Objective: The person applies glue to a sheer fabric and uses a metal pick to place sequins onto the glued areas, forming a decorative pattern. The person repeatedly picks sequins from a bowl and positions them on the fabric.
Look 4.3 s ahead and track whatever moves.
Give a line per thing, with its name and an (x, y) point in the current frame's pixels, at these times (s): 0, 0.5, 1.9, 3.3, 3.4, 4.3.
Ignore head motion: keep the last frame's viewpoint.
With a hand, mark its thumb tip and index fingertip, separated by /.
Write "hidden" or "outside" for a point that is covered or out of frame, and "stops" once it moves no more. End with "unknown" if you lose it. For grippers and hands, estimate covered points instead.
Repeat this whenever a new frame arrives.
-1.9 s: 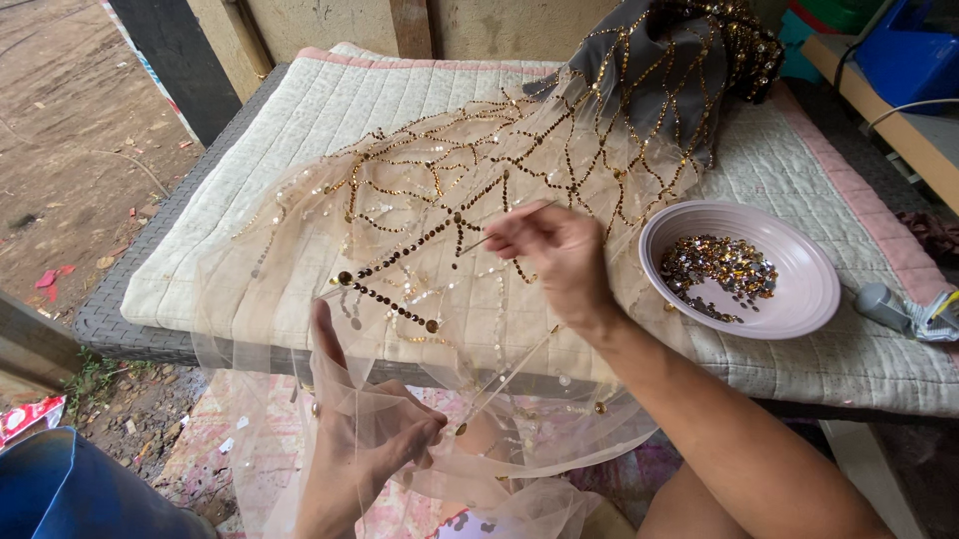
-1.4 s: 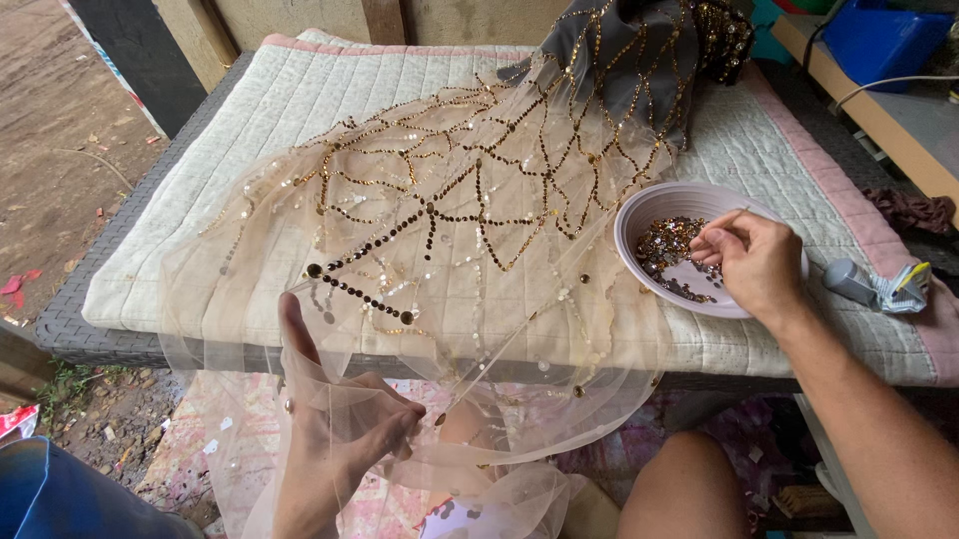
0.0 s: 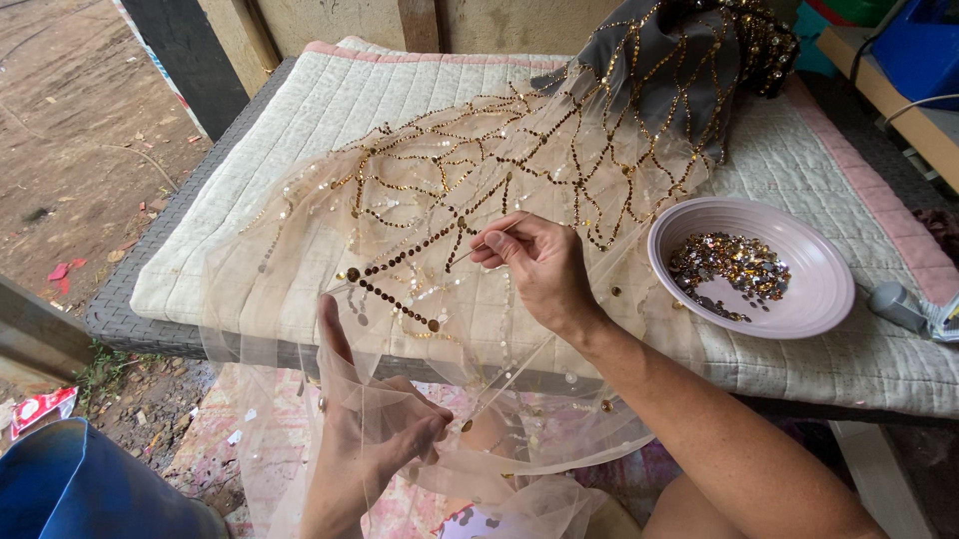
thin pick stick: (487, 247) (787, 265) (599, 253) (755, 257) (754, 261) (509, 253)
right hand: (490, 229)/(480, 237) (759, 231)/(764, 258) (619, 239)/(602, 252) (752, 251)/(745, 255) (751, 254)/(744, 260) (508, 253)/(496, 254)

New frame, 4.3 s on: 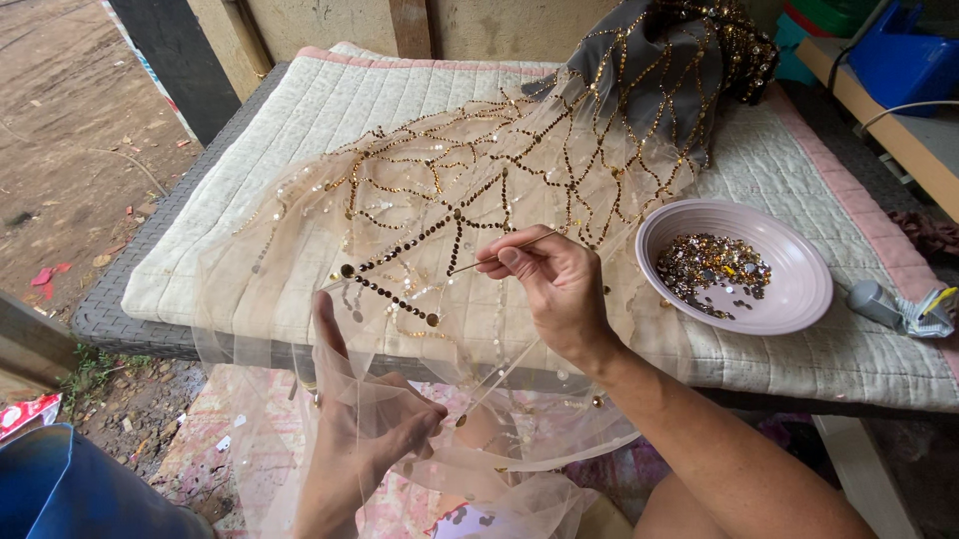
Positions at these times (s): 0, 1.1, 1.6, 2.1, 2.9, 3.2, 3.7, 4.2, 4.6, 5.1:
thin pick stick: (505, 252) (729, 264) (733, 233) (743, 251) (511, 271) (501, 273) (509, 258) (502, 266) stops
right hand: (505, 251)/(493, 252) (728, 256)/(720, 259) (723, 225)/(714, 236) (735, 244)/(728, 247) (511, 271)/(496, 265) (497, 273)/(482, 268) (516, 250)/(502, 254) (516, 256)/(502, 260) (520, 253)/(507, 259) (511, 257)/(496, 263)

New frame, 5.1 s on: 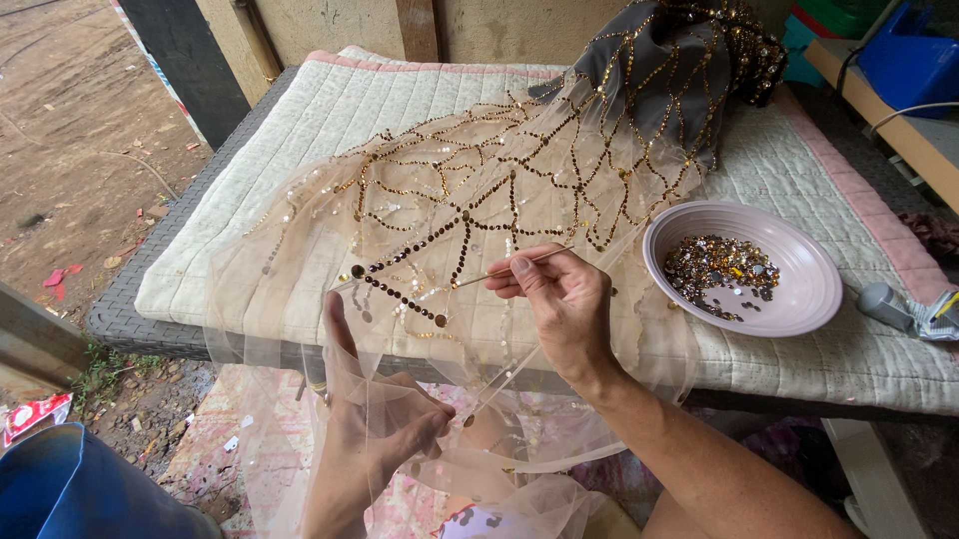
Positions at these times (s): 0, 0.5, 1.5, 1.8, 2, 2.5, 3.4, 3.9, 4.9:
thin pick stick: (511, 269) (503, 270) (720, 281) (751, 238) (753, 245) (746, 244) (479, 279) (752, 249) (527, 272)
right hand: (519, 258)/(504, 263) (506, 260)/(493, 270) (716, 261)/(707, 274) (740, 240)/(732, 248) (741, 247)/(734, 246) (741, 245)/(733, 244) (481, 275)/(470, 277) (750, 239)/(737, 249) (547, 261)/(532, 268)

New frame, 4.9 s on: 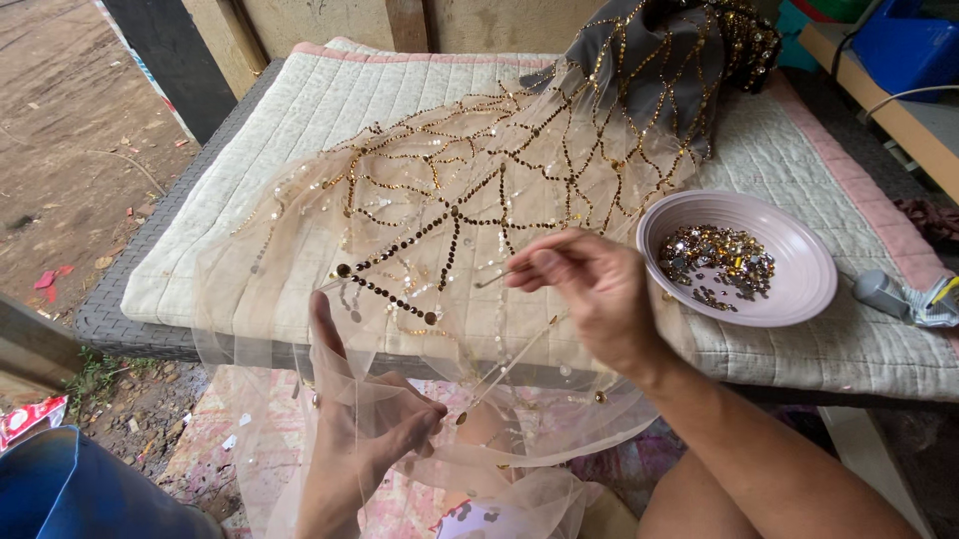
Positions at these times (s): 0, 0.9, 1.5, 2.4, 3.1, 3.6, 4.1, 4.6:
thin pick stick: (517, 266) (701, 214) (755, 241) (484, 283) (739, 249) (602, 245) (479, 288) (749, 218)
right hand: (537, 255)/(522, 262) (686, 199)/(670, 209) (745, 238)/(734, 242) (491, 278)/(479, 278) (735, 240)/(726, 243) (631, 237)/(615, 241) (479, 287)/(464, 289) (745, 201)/(732, 210)

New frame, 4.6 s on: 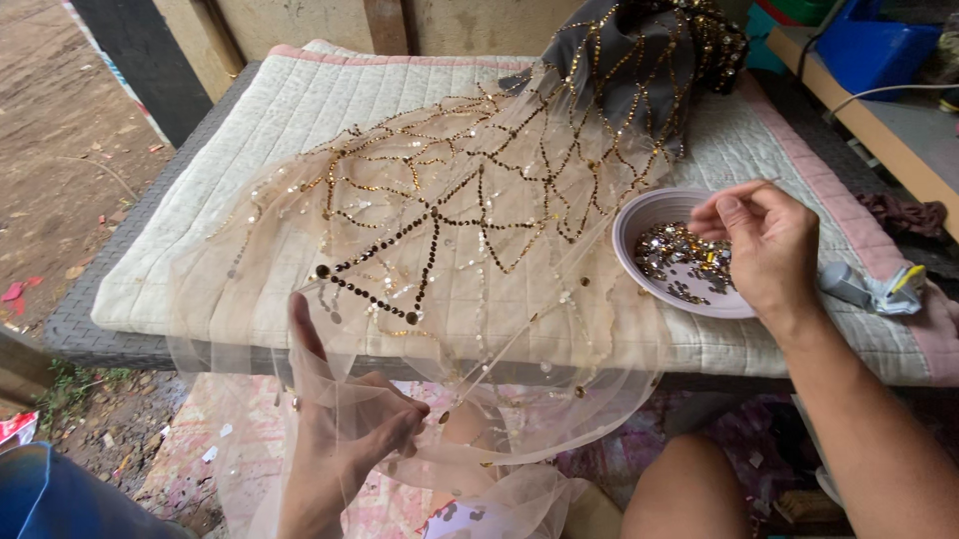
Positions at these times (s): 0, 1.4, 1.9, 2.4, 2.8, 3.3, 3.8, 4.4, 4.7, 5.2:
thin pick stick: (722, 213) (483, 287) (501, 283) (506, 454) (519, 447) (541, 391) (553, 393) (547, 369) (563, 359) (561, 352)
sheer sequined fabric garment: (436, 258) (438, 261) (439, 261) (451, 257) (460, 258) (460, 254) (461, 253) (460, 253) (462, 263) (459, 264)
left hand: (420, 415)/(287, 300) (430, 417)/(292, 304) (430, 415)/(287, 300) (444, 403)/(304, 292) (461, 379)/(313, 308) (479, 353)/(307, 289) (476, 353)/(304, 285) (478, 350)/(302, 281) (475, 361)/(307, 302) (471, 374)/(309, 306)
right hand: (718, 196)/(706, 206) (487, 282)/(470, 287) (504, 277)/(493, 283) (488, 446)/(490, 444) (508, 440)/(525, 445) (537, 386)/(544, 390) (553, 370)/(523, 365) (548, 353)/(529, 348) (554, 358)/(534, 333) (553, 351)/(537, 362)

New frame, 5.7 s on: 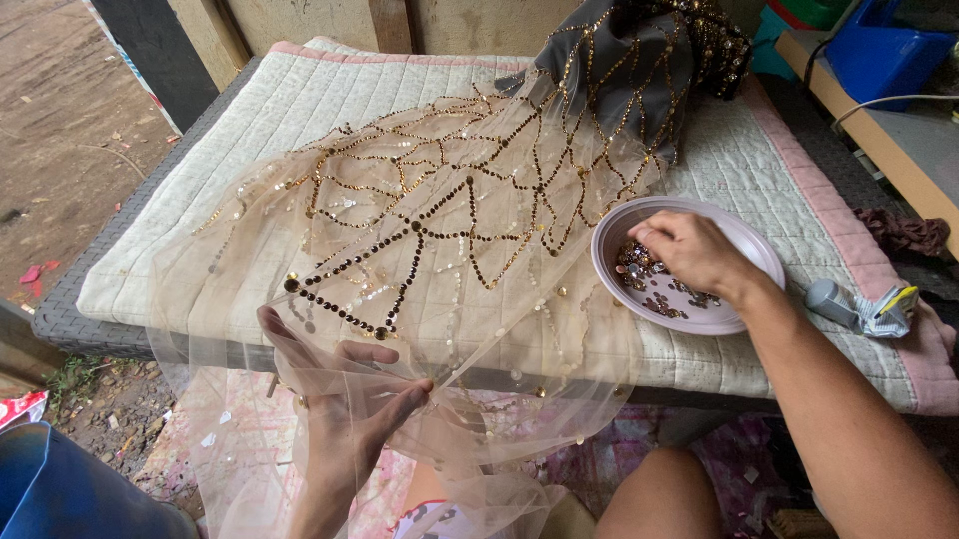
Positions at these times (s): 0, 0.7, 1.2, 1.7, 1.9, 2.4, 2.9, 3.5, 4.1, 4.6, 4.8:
thin pick stick: (647, 244) (696, 240) (691, 225) (465, 300) (457, 303) (639, 232) (691, 247) (606, 250) (447, 298) (681, 223) (681, 246)
left hand: (425, 390)/(259, 309) (415, 381)/(265, 311) (420, 384)/(265, 313) (422, 385)/(270, 313) (423, 387)/(274, 317) (407, 371)/(270, 316) (424, 351)/(265, 302) (428, 368)/(265, 305) (434, 375)/(271, 306) (421, 373)/(412, 344) (409, 381)/(406, 360)
right hand: (640, 235)/(644, 250) (681, 238)/(673, 244) (669, 222)/(664, 229) (461, 301)/(452, 300) (450, 305)/(441, 306) (634, 228)/(624, 234) (682, 244)/(677, 248) (604, 247)/(595, 252) (437, 299)/(431, 300) (668, 215)/(662, 222) (671, 241)/(667, 246)

